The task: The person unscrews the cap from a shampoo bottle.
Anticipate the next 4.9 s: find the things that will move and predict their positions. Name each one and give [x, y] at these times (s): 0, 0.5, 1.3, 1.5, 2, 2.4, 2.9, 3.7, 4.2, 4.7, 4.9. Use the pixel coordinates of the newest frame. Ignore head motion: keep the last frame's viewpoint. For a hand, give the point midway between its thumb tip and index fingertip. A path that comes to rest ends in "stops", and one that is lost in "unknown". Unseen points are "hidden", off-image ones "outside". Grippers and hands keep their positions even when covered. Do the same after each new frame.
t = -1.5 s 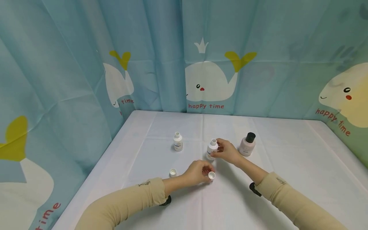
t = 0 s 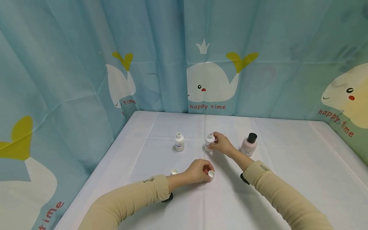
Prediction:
left hand: [212, 177] [211, 178] [212, 178] [212, 178] [213, 172] [211, 168] [211, 165] [218, 159] [225, 154] [232, 149] [236, 148]
right hand: [209, 142] [209, 142] [209, 143] [210, 143] [213, 146] [217, 148] [223, 151] [233, 157] [241, 160] [249, 162] [253, 162]

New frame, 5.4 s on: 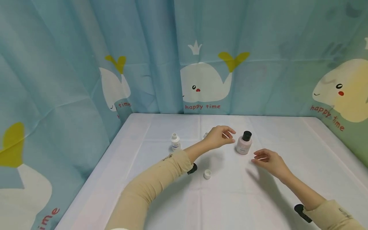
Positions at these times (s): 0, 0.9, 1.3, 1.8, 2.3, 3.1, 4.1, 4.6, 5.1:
pink shampoo bottle: [243, 146] [243, 146] [243, 146] [243, 146] [243, 146] [241, 146] [235, 149] [233, 154] [226, 154]
black bottle cap: [247, 135] [247, 135] [247, 135] [247, 135] [247, 135] [244, 134] [238, 137] [233, 141] [223, 140]
left hand: [236, 138] [241, 128] [246, 128] [250, 130] [249, 135] [247, 134] [242, 138] [237, 141] [226, 139]
right hand: [254, 159] [251, 147] [249, 144] [245, 143] [242, 142] [240, 141] [235, 146] [231, 150] [225, 152]

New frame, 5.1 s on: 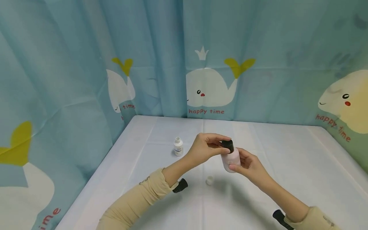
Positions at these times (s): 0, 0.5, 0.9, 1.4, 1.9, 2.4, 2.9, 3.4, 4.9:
pink shampoo bottle: [231, 160] [227, 166] [229, 161] [231, 156] [229, 153] [229, 150] [230, 150] [228, 150] [227, 149]
black bottle cap: [228, 146] [224, 149] [227, 145] [228, 141] [223, 136] [224, 134] [226, 134] [222, 134] [220, 132]
left hand: [230, 145] [227, 148] [228, 144] [230, 142] [229, 135] [224, 130] stops
right hand: [229, 158] [225, 164] [228, 159] [228, 155] [226, 151] [226, 148] [228, 148] [226, 148] [224, 147]

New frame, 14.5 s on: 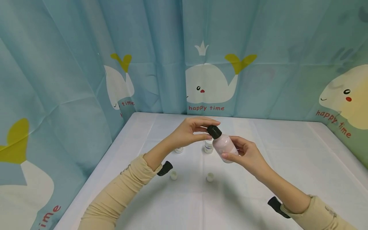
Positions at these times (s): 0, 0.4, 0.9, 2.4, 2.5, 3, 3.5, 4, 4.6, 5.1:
pink shampoo bottle: [225, 148] [226, 148] [227, 147] [240, 141] [241, 141] [243, 143] [243, 144] [244, 144] [245, 145] [246, 146]
black bottle cap: [214, 132] [214, 130] [214, 128] [219, 141] [220, 145] [231, 158] [238, 168] [242, 173] [252, 184] [253, 180]
left hand: [215, 132] [215, 130] [214, 129] [221, 144] [223, 146] [233, 161] [240, 170] [244, 176] [253, 186] [254, 184]
right hand: [223, 148] [224, 147] [224, 148] [238, 140] [240, 140] [242, 141] [242, 143] [242, 143] [244, 144] [245, 145]

